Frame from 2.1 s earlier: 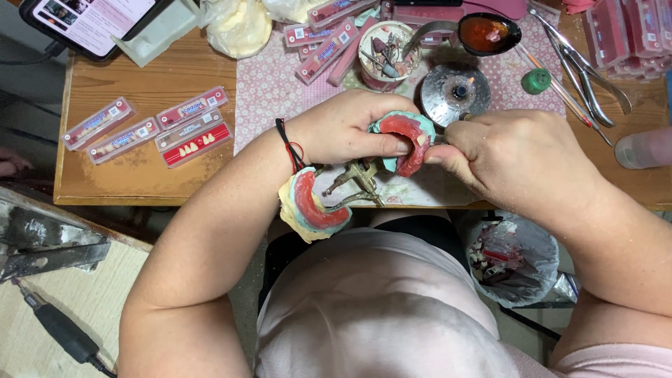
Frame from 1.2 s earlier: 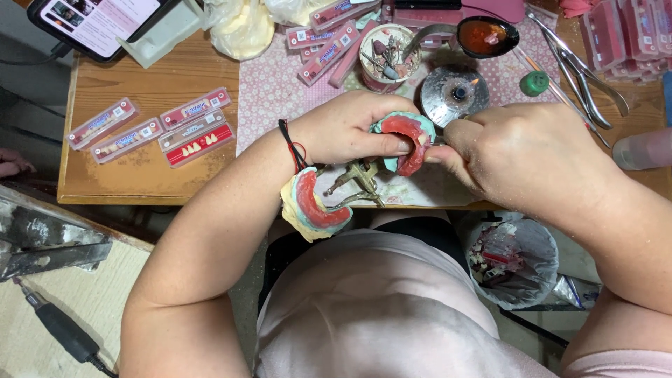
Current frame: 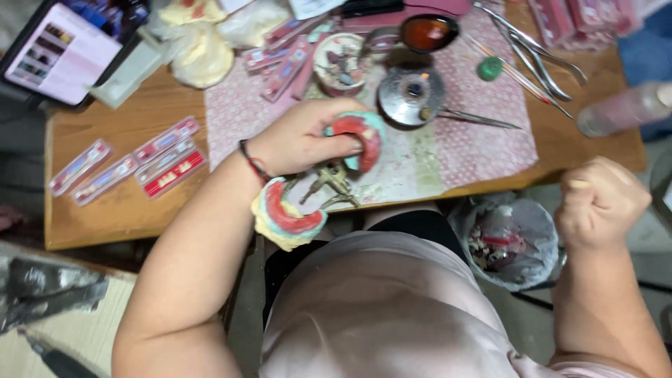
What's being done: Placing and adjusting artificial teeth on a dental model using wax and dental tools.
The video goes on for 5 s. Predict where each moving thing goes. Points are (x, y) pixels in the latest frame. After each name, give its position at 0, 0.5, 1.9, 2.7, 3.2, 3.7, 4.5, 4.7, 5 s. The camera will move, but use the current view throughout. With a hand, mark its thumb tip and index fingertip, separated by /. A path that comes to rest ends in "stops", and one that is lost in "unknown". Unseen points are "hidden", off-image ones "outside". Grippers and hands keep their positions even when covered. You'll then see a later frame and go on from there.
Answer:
dental articulator with wax jaw models: (323, 178) (322, 153) (337, 180) stops
flat metal scalpel: hidden hidden (549, 129) (549, 129) (549, 129) (549, 129) (532, 130) (533, 130) (497, 135)
plastic alcohol torch bottle with pink liquid: (625, 109) (625, 109) (625, 109) (418, 164) (427, 163) (646, 110) (611, 114) stops
left hand: (362, 145)/(374, 127) (338, 99)/(340, 91) (376, 148)/(390, 127) (378, 146)/(389, 131) (377, 147)/(389, 130) (377, 141)/(383, 128) (377, 144)/(386, 133) (378, 144)/(384, 136) (378, 143)/(381, 140)
right hand: (579, 181)/(567, 201) (592, 240)/(598, 269) (641, 123)/outside (414, 190)/(436, 140) (422, 188)/(447, 139) (637, 116)/outside (551, 146)/(543, 128) (551, 145)/(538, 136) (510, 147)/(493, 126)

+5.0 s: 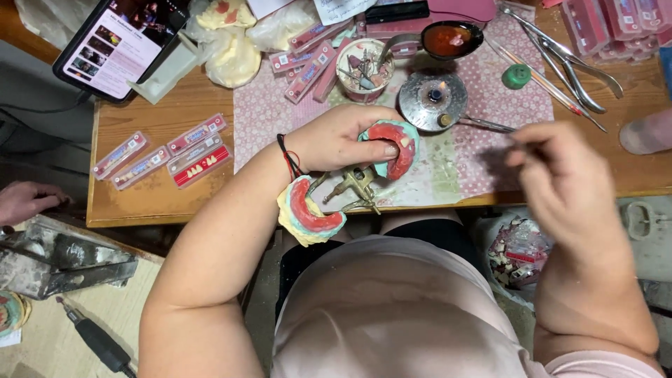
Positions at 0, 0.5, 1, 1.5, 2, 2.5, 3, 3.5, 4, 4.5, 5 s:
dental articulator with wax jaw models: (349, 182) (349, 183) (348, 184) (348, 183) (348, 184) (348, 183) (349, 182) (348, 180) (346, 163) (342, 143) (341, 141)
flat metal scalpel: (525, 147) (434, 155) (431, 152) (430, 150) (428, 147) (427, 149) (422, 150) hidden hidden hidden (539, 109)
left hand: (396, 149)/(400, 146) (397, 154)/(403, 148) (395, 154)/(404, 148) (396, 153)/(402, 149) (396, 155)/(405, 146) (395, 153)/(402, 147) (397, 151)/(402, 145) (393, 149)/(405, 135) (376, 111)/(389, 106) (337, 89)/(328, 63) (332, 100)/(320, 71)
right hand: (536, 160)/(519, 138) (431, 163)/(460, 177) (417, 164)/(474, 166) (416, 166)/(469, 161) (417, 165)/(468, 159) (418, 164)/(455, 156) (416, 160)/(455, 162) (556, 184)/(539, 184) (635, 274)/(643, 290) (671, 206)/outside (560, 103)/(562, 87)

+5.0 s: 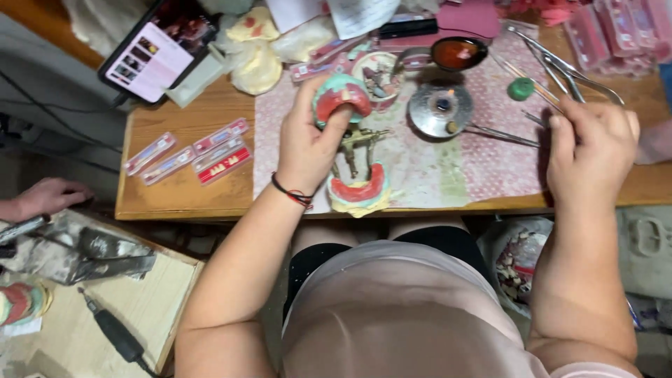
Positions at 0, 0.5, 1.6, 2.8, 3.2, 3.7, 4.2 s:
dental articulator with wax jaw models: (354, 145) (348, 148) (356, 171) stops
flat metal scalpel: (540, 121) (555, 135) stops
left hand: (347, 107)/(337, 81) (322, 118)/(338, 83) (344, 172)/(366, 127) stops
right hand: (559, 115)/(561, 101) (365, 210)/(393, 126) (362, 214)/(390, 146) (362, 213)/(379, 175) (360, 211)/(375, 173) (361, 211)/(378, 172) (360, 212)/(369, 167)

